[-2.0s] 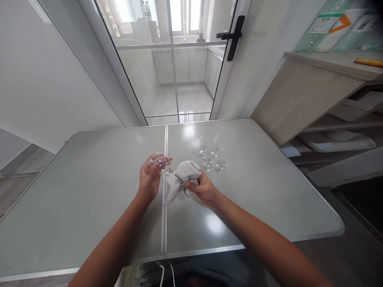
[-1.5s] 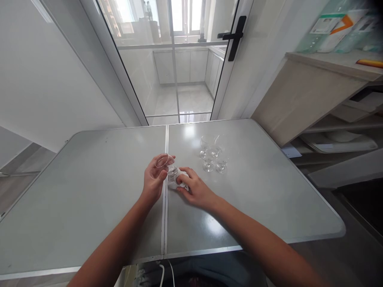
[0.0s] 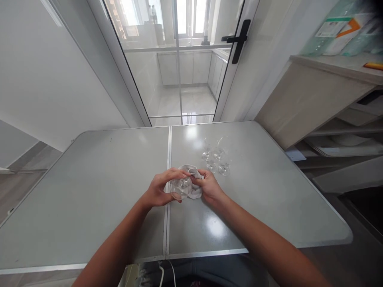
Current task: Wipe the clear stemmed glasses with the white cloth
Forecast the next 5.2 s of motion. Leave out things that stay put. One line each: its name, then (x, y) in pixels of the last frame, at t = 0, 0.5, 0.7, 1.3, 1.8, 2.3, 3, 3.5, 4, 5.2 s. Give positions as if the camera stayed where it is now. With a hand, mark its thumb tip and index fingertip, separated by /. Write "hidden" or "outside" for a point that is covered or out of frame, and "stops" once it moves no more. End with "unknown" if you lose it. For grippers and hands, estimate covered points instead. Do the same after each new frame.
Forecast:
white cloth: (191, 182) (194, 183) (192, 196) (195, 201) (230, 209) (230, 212) (205, 233) (207, 238) (209, 237) (224, 209)
clear stemmed glass: (179, 186) (170, 172) (172, 172) (183, 181) (221, 185) (220, 183) (219, 179) stops
left hand: (183, 200)/(185, 176) (173, 183)/(168, 158) (172, 179)/(169, 157) (179, 194)/(185, 162) (178, 189)/(167, 188) (184, 198)/(170, 190) (184, 199)/(169, 195) (181, 204)/(167, 195) (183, 205)/(167, 196) (205, 174)/(199, 166)
right hand: (189, 177)/(188, 174) (192, 180)/(194, 183) (187, 187)/(182, 174) (185, 187)/(185, 190) (221, 184)/(220, 186) (222, 186)/(224, 188) (190, 233)/(200, 233) (188, 236)/(199, 236) (190, 236)/(200, 237) (222, 189)/(224, 188)

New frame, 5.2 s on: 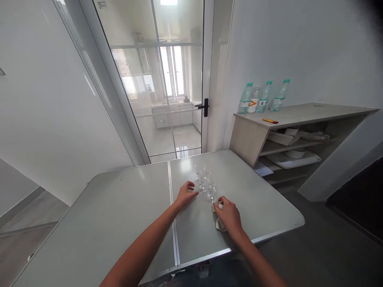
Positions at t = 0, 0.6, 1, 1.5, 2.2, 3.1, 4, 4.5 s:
white cloth: (220, 221) (215, 211) (208, 217) (167, 222) (179, 223) (214, 202) (170, 235) (141, 242)
clear stemmed glass: (212, 196) (212, 192) (206, 201) (159, 207) (147, 200) stops
clear stemmed glass: (200, 187) (202, 184) (177, 187) (142, 203) (134, 203) stops
clear stemmed glass: (198, 175) (198, 175) (198, 175) (198, 175) (198, 175) (198, 176) (120, 216) (111, 218)
clear stemmed glass: (211, 187) (211, 187) (211, 187) (211, 187) (211, 187) (213, 186) (160, 220) (132, 222)
left hand: (200, 193)/(195, 187) (210, 192)/(206, 184) (181, 192)/(180, 191) (145, 201)/(145, 201) (134, 208)/(127, 204) (207, 176)/(199, 166) (130, 216)/(118, 210) (118, 217)/(106, 213)
right hand: (215, 204)/(217, 203) (212, 195)/(213, 195) (204, 201)/(204, 203) (160, 207)/(159, 206) (176, 205)/(173, 204) (213, 188)/(215, 186) (164, 213)/(163, 215) (134, 224)/(134, 225)

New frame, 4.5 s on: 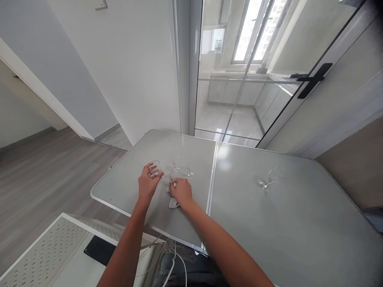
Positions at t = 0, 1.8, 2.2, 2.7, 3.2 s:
white cloth: (174, 200) hidden (200, 209) (190, 206) (194, 212)
clear stemmed glass: (267, 182) hidden (197, 189) (186, 185) (187, 186)
left hand: (162, 172)/(154, 164) (155, 202)/(155, 205) (155, 202)/(154, 205) (155, 202)/(154, 206) (195, 215)/(196, 209)

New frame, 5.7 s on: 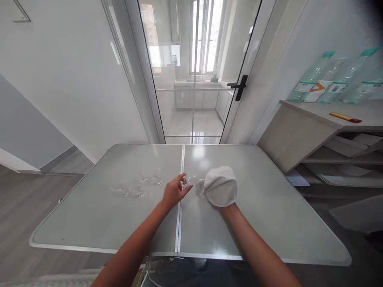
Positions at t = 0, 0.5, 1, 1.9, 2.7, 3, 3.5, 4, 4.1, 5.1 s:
clear stemmed glass: (188, 180) (195, 184) stops
left hand: (190, 186)/(186, 176) (195, 188)/(195, 178) (195, 187)/(197, 177) (194, 186)/(194, 178) (195, 186)/(195, 176) (192, 185)/(195, 176) (194, 184)/(195, 175) (193, 184)/(194, 174) (193, 184)/(194, 174) (197, 187)/(196, 177)

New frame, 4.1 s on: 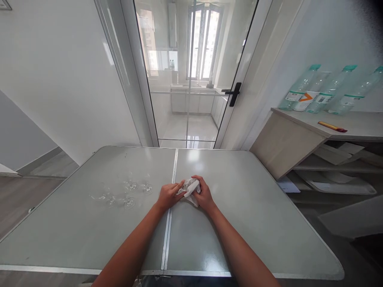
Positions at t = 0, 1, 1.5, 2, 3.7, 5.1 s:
white cloth: (191, 190) (194, 190) (193, 191) (203, 185) (196, 195) (193, 192)
left hand: (185, 191)/(186, 180) (188, 194)/(188, 183) (184, 194)/(191, 185) (189, 189)/(190, 187) (191, 195)/(182, 192) (189, 188)/(186, 195)
right hand: (190, 189)/(192, 179) (196, 184)/(194, 178) (190, 189)/(191, 177) (207, 177)/(207, 174) (199, 177)/(190, 180) (198, 181)/(187, 178)

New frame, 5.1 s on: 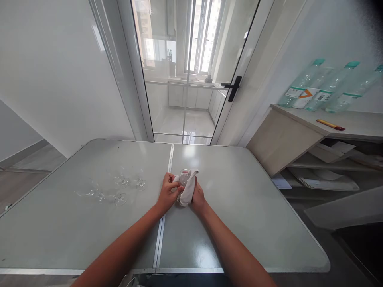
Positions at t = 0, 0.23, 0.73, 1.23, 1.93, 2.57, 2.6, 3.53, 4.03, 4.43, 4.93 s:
white cloth: (188, 188) (185, 193) (181, 197) (179, 202) (181, 202) (182, 201) (183, 201) (188, 191) (197, 184) (193, 182) (193, 187)
clear stemmed glass: (182, 182) (180, 181) (176, 179) (174, 180) (174, 179) (174, 179) (174, 179) (172, 180) (182, 189) (177, 184) (181, 189)
left hand: (184, 185)/(181, 191) (182, 183)/(176, 191) (173, 176)/(177, 172) (168, 176)/(173, 170) (170, 177)/(174, 170) (171, 177)/(174, 170) (171, 177)/(175, 170) (171, 179)/(171, 169) (186, 199)/(182, 181) (182, 193)/(175, 178) (186, 197)/(181, 183)
right hand: (194, 177)/(183, 174) (185, 180)/(178, 180) (176, 192)/(173, 190) (177, 189)/(176, 184) (177, 191)/(180, 183) (179, 189)/(182, 190) (180, 188)/(180, 189) (187, 180)/(188, 180) (197, 178)/(196, 181) (198, 174)/(190, 175) (194, 176)/(191, 179)

